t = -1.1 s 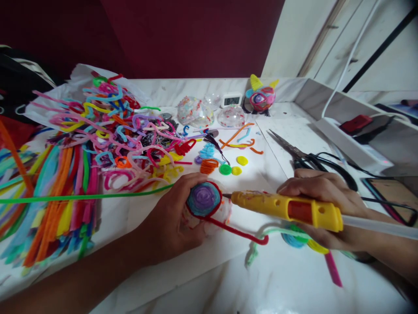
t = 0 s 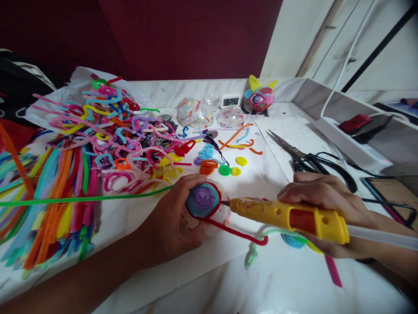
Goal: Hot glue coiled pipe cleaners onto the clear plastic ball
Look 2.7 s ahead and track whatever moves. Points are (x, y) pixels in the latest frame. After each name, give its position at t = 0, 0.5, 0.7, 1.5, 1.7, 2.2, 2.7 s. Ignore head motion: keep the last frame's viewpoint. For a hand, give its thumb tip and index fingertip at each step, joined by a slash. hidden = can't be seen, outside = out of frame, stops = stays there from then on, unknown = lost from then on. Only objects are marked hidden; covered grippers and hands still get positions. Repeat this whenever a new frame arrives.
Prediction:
yellow hot glue gun: (289, 216) (286, 208) (283, 202) (284, 159) (287, 162) (275, 177) (279, 185)
right hand: (303, 230)/(288, 212) (293, 218)/(284, 204) (289, 209)/(282, 197) (283, 166)/(284, 165) (289, 171)/(284, 172) (290, 172)/(289, 170) (233, 243)/(231, 235)

